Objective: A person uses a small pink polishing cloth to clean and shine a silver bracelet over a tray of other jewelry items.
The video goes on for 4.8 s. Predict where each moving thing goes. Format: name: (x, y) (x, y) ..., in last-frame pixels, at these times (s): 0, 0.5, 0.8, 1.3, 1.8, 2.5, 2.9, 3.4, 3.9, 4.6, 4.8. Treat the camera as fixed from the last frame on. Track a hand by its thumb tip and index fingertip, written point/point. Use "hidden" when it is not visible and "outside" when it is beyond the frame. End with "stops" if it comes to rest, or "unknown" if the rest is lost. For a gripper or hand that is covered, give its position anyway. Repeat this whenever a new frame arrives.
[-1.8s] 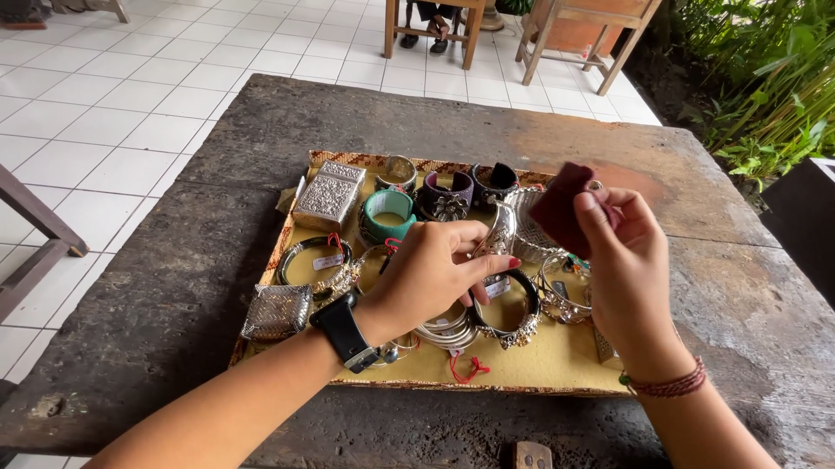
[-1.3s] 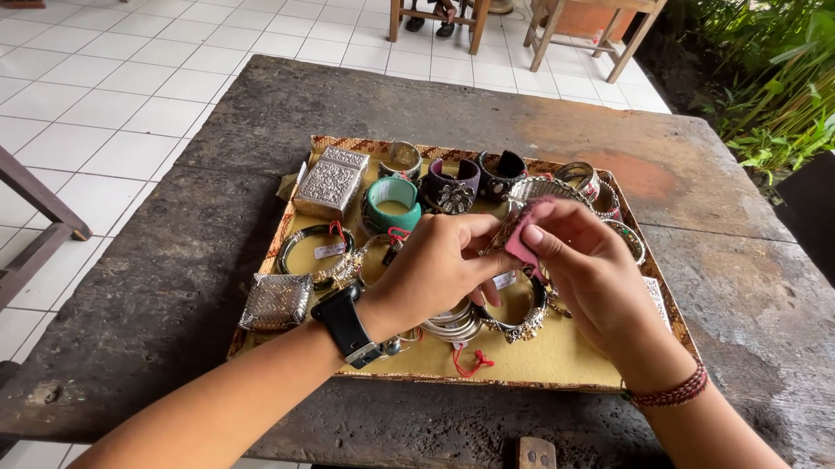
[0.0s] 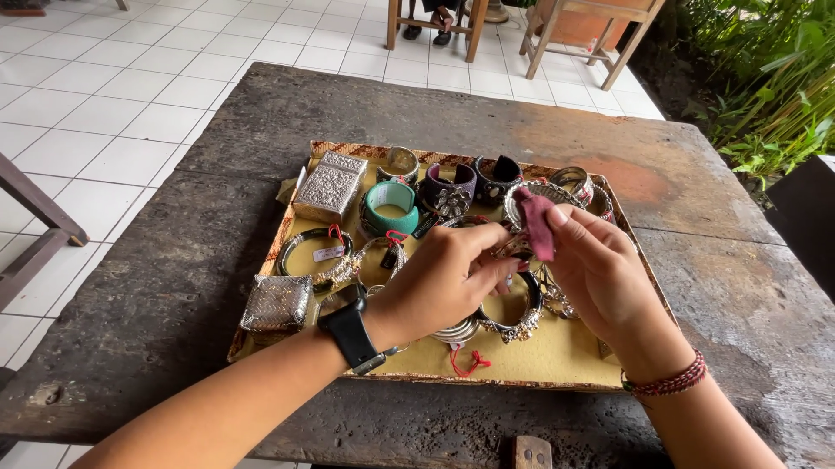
silver bracelet with dark stone: (517, 241) (518, 225) (524, 246) (512, 234) (510, 228) (514, 236) (516, 236) (528, 247) (510, 236) (505, 235) (499, 228)
left hand: (519, 264)/(514, 262) (524, 242)/(530, 249) (522, 265)/(521, 254) (514, 259)/(512, 261) (514, 258)/(507, 258) (517, 268)/(514, 257) (515, 265)/(516, 252) (510, 275)/(521, 260) (490, 251)/(490, 253) (484, 245)/(489, 245) (492, 251)/(498, 251)
right hand: (560, 215)/(540, 229) (543, 227)/(533, 245) (563, 208)/(529, 221) (544, 227)/(531, 194) (546, 229)/(536, 197) (557, 222)/(546, 206) (552, 225)/(543, 203) (556, 207)/(544, 220) (511, 229)/(512, 213) (504, 245)/(514, 217) (521, 220)/(520, 231)

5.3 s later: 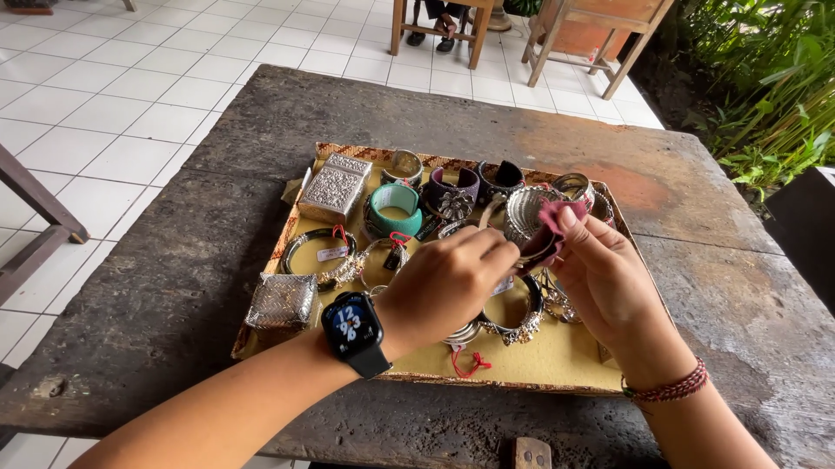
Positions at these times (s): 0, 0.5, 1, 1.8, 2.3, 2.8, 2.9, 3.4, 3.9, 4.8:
silver bracelet with dark stone: (517, 237) (525, 230) (545, 258) (495, 233) (494, 217) (519, 230) (512, 234) (511, 235) (494, 233) (512, 240)
pink polishing cloth: (555, 227) (547, 242) (566, 255) (556, 230) (536, 227) (562, 211) (557, 212) (569, 204) (510, 236) (535, 225)
left hand: (506, 262)/(509, 257) (527, 257)/(530, 246) (523, 289)/(533, 279) (500, 225)/(504, 241) (486, 204)/(496, 211) (502, 237)/(483, 216) (509, 255)/(500, 193) (495, 260)/(495, 222) (482, 233)/(490, 213) (497, 254)/(502, 238)
right hand: (566, 211)/(548, 227) (554, 222)/(535, 209) (565, 213)/(534, 230) (558, 232)/(556, 210) (516, 251)/(514, 224) (549, 219)/(540, 204) (546, 225)/(538, 208) (561, 209)/(549, 209) (556, 240)/(513, 216) (527, 245)/(529, 214)

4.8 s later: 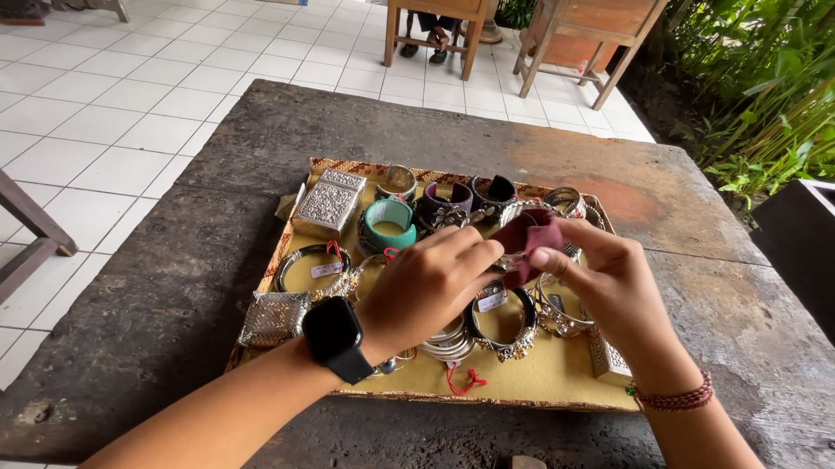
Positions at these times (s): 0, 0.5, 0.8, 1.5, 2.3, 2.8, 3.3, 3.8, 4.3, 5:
silver bracelet with dark stone: (506, 258) (506, 255) (494, 247) (488, 236) (491, 234) (500, 245) (499, 254) (491, 244) (486, 241) (484, 240)
pink polishing cloth: (528, 242) (544, 254) (528, 262) (524, 249) (527, 249) (530, 245) (532, 249) (523, 256) (531, 249) (528, 250)
left hand: (491, 271)/(496, 256) (504, 287)/(507, 261) (485, 272)/(507, 264) (501, 274)/(512, 258) (482, 261)/(499, 247) (505, 281)/(502, 215) (509, 289)/(506, 238) (495, 282)/(504, 267) (482, 268)/(499, 267) (491, 265)/(487, 268)
right hand: (521, 263)/(522, 231) (559, 271)/(546, 250) (526, 292)/(533, 241) (521, 287)/(521, 224) (511, 282)/(524, 229) (514, 270)/(529, 234) (522, 267)/(538, 248) (503, 292)/(521, 230) (525, 268)/(521, 247) (525, 268)/(516, 243)

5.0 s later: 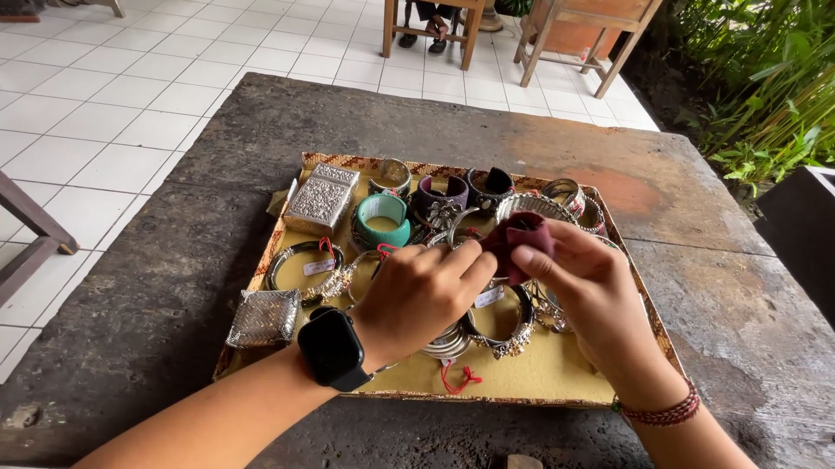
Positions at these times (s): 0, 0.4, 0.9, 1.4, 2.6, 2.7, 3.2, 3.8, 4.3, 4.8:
silver bracelet with dark stone: (476, 234) (496, 244) (491, 242) (484, 238) (506, 272) (499, 274) (499, 249) (506, 261) (499, 273) (510, 275)
pink polishing cloth: (522, 244) (546, 240) (577, 249) (521, 272) (539, 256) (526, 265) (533, 262) (523, 277) (515, 275) (538, 267)
left hand: (484, 260)/(480, 263) (502, 275)/(472, 274) (497, 278)/(484, 272) (494, 268)/(476, 256) (506, 300)/(494, 270) (506, 303)/(489, 263) (503, 270)/(499, 223) (499, 283)/(512, 230) (503, 294)/(499, 255) (514, 302)/(505, 246)
right hand: (518, 262)/(509, 236) (564, 222)/(533, 223) (570, 227)/(566, 216) (530, 259)/(506, 222) (549, 234)/(555, 240) (526, 251)/(533, 255) (544, 260)/(529, 246) (526, 266)/(498, 265) (509, 273)/(497, 251) (551, 274)/(519, 244)

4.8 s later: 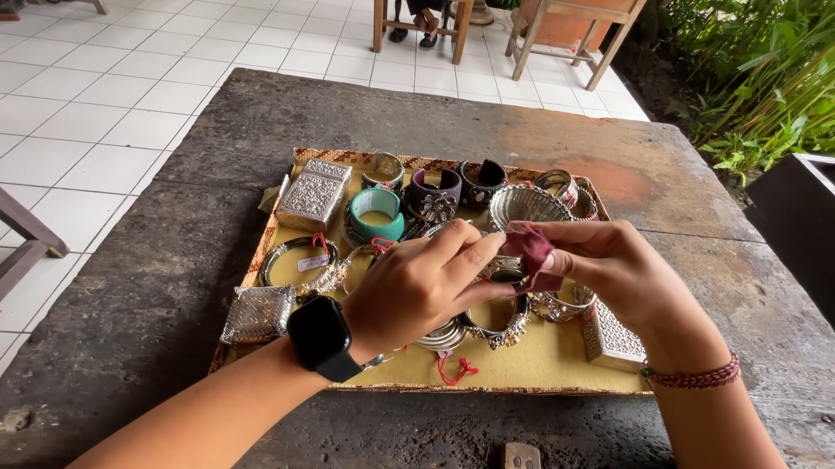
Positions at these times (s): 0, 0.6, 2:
pink polishing cloth: (534, 257) (520, 276) (526, 273)
left hand: (511, 291)/(500, 235) (485, 266)/(505, 244) (494, 282)/(500, 259)
right hand: (546, 263)/(514, 234) (508, 282)/(513, 241) (519, 295)/(517, 245)

